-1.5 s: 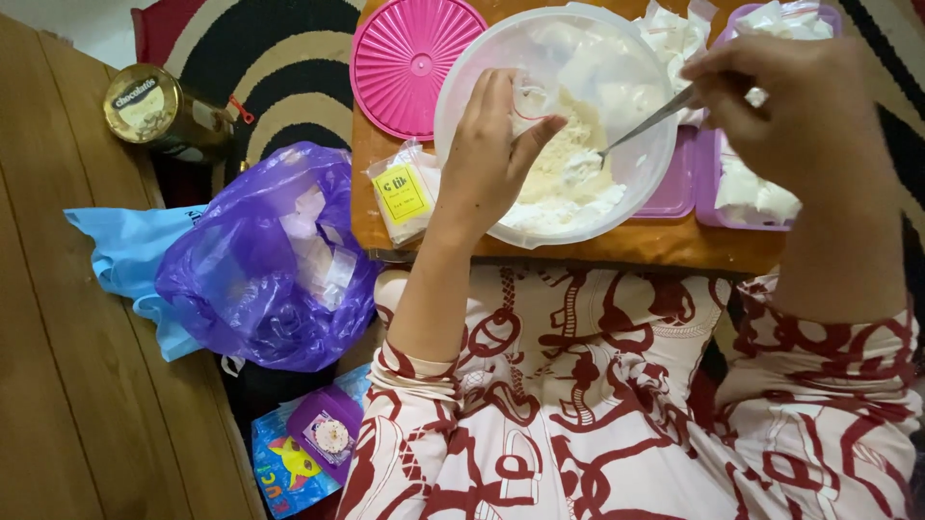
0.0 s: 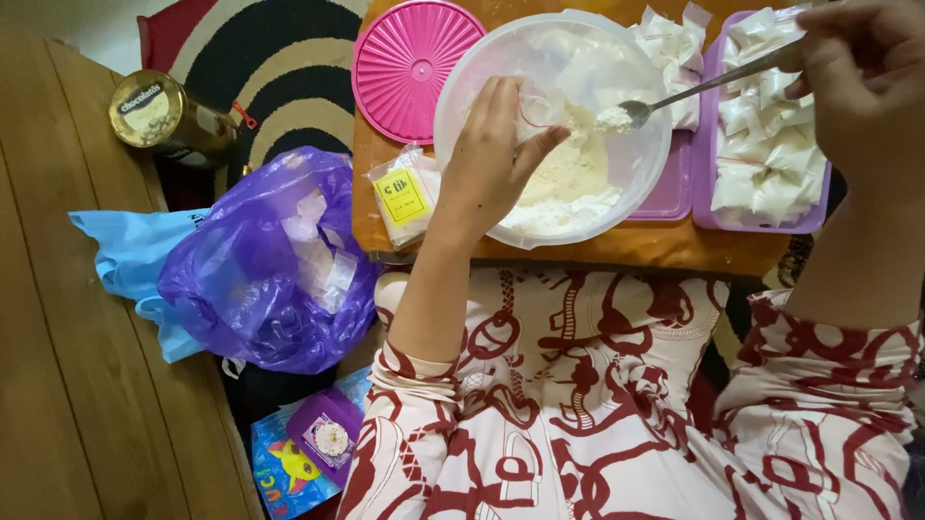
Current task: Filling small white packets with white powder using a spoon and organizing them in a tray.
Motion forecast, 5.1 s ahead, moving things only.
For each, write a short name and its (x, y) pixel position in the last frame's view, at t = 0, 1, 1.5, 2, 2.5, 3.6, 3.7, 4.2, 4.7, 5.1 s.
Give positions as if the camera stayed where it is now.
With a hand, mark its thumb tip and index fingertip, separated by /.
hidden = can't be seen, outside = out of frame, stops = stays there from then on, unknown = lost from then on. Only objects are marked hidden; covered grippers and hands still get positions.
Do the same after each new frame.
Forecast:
long metal spoon: (701, 88) (613, 128) (583, 139) hidden hidden hidden hidden hidden hidden hidden
small clear zip packet: (535, 113) (540, 115) (531, 116) (535, 107) (542, 116) (545, 128) stops
left hand: (564, 128)/(531, 102) (566, 129)/(536, 123) (562, 124)/(533, 105) (562, 124)/(519, 107) (543, 136)/(528, 104) (525, 104)/(523, 120) (524, 105)/(522, 121) (521, 106)/(524, 119) (547, 126)/(542, 103) (549, 135)/(540, 108)
right hand: (819, 30)/(809, 16) (696, 171)/(685, 174) (612, 128)/(603, 127) (558, 119)/(556, 101) (568, 111)/(574, 118) (561, 111)/(564, 121) (577, 99)/(579, 110) (575, 116)/(573, 101) (574, 123)/(580, 101) (567, 127)/(571, 99)

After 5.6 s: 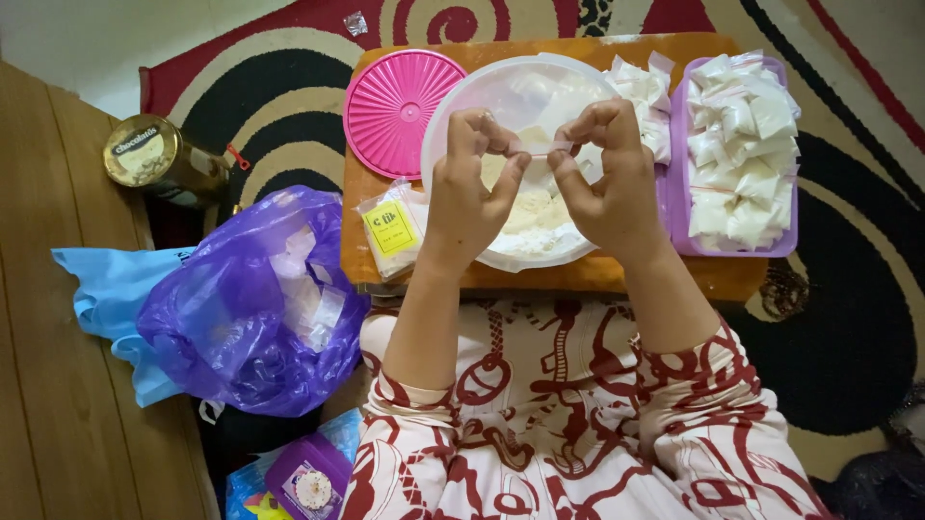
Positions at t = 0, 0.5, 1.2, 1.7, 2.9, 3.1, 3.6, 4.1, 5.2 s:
small clear zip packet: (538, 159) (536, 161) (592, 149) (642, 174) hidden hidden hidden hidden hidden
small clear zip packet: hidden hidden hidden hidden hidden hidden hidden (432, 219) (515, 120)
left hand: (522, 156)/(501, 133) (513, 147)/(482, 141) (502, 137)/(475, 142) (510, 134)/(485, 132) (401, 147)/(375, 147) (397, 182)/(390, 175) (445, 225)/(429, 199) (431, 216)/(431, 207) (498, 108)/(496, 100)
right hand: (561, 149)/(575, 132) (567, 142)/(594, 128) (573, 122)/(576, 132) (649, 174)/(646, 185) (515, 193)/(522, 182) (524, 189)/(528, 177) (533, 188)/(540, 178) (532, 188)/(539, 177) (565, 141)/(584, 104)

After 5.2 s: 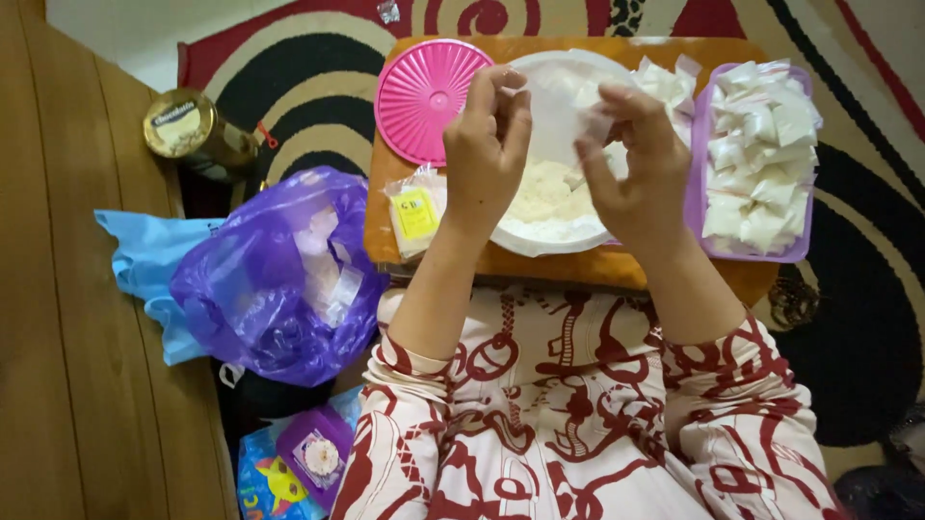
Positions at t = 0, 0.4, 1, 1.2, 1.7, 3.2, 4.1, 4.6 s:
small clear zip packet: (538, 110) (582, 110) (569, 114) (571, 125) (574, 126) (579, 143) (559, 135) (556, 132)
left hand: (523, 97)/(522, 90) (565, 121)/(577, 106) (554, 117)/(553, 108) (562, 124)/(566, 117) (569, 128)/(563, 137) (599, 157)/(581, 76) (575, 157)/(566, 90) (581, 162)/(558, 91)
right hand: (583, 132)/(603, 97) (580, 128)/(611, 92) (579, 139)/(595, 96) (576, 141)/(587, 99) (583, 136)/(594, 103) (610, 147)/(573, 149) (585, 143)/(554, 132) (618, 133)/(555, 152)

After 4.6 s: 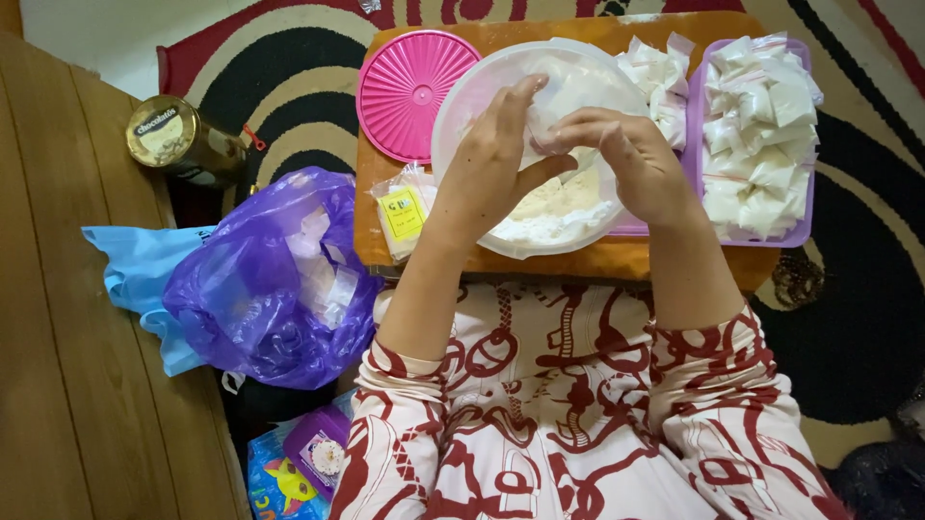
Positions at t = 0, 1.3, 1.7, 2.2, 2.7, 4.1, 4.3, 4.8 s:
long metal spoon: hidden (571, 165) (565, 155) (647, 121) (665, 111) (655, 105) (607, 139) (655, 111)
left hand: (572, 156)/(543, 83) (567, 143)/(537, 104) (564, 136)/(533, 112) (565, 136)/(534, 117) (571, 143)/(540, 136) (573, 159)/(538, 140) (573, 160)/(538, 140) (572, 137)/(531, 129)
right hand: (607, 127)/(544, 148) (592, 147)/(591, 166) (574, 145)/(572, 138) (683, 84)/(693, 78) (732, 73)/(745, 59) (747, 62)/(763, 45) (649, 123)/(664, 130) (777, 133)/(765, 160)

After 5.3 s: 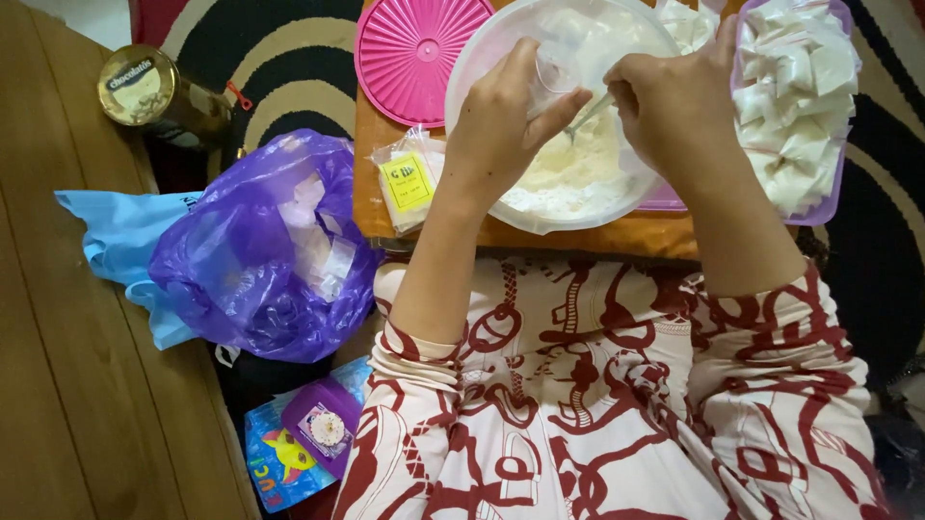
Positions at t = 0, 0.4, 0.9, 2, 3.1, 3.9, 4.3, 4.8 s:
long metal spoon: (590, 113) (640, 90) (695, 81) (662, 93) (573, 116) (711, 31) (687, 59) (632, 106)
small clear zip packet: (551, 78) (548, 82) (555, 87) (557, 103) (540, 70) (555, 89) stops
left hand: (588, 95)/(545, 86) (588, 99)/(543, 79) (590, 107)/(542, 94) (588, 124)/(546, 108) (573, 84)/(546, 72) (579, 109)/(537, 104) (582, 115)/(540, 104) (585, 109)/(549, 96)
right hand: (615, 80)/(612, 85) (705, 51)/(693, 44) (802, 37)/(786, 34) (759, 59)/(752, 84) (595, 72)/(599, 85) outside/(865, 3) (815, 17)/(813, 12) (726, 154)/(707, 165)

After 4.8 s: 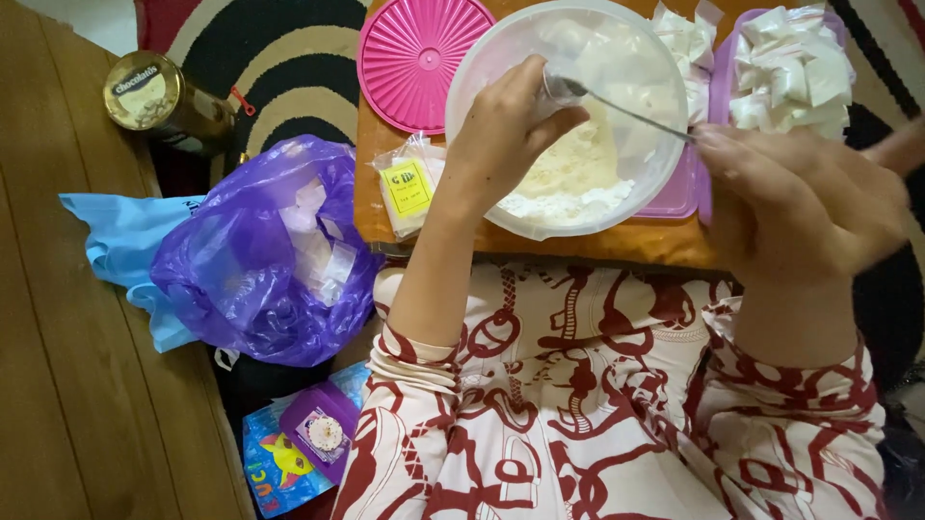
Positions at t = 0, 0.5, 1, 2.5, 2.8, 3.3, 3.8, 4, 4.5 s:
long metal spoon: (629, 113) (613, 99) (571, 107) (670, 85) (628, 112) (608, 97) (617, 147) (633, 134) (688, 112)
small clear zip packet: (555, 90) (532, 69) (535, 67) (559, 101) (559, 90) (546, 78) stops
left hand: (584, 116)/(548, 103) (561, 88)/(540, 70) (563, 87)/(541, 72) (584, 130)/(538, 116) (587, 112)/(543, 104) (579, 102)/(539, 91) stops
right hand: (720, 159)/(702, 170) (635, 68)/(640, 75) (594, 76)/(588, 79) (801, 64)/(775, 67) (708, 163)/(699, 151) (615, 97)/(619, 108) (650, 123)/(636, 126) (677, 103)/(671, 96) (785, 66)/(775, 56)

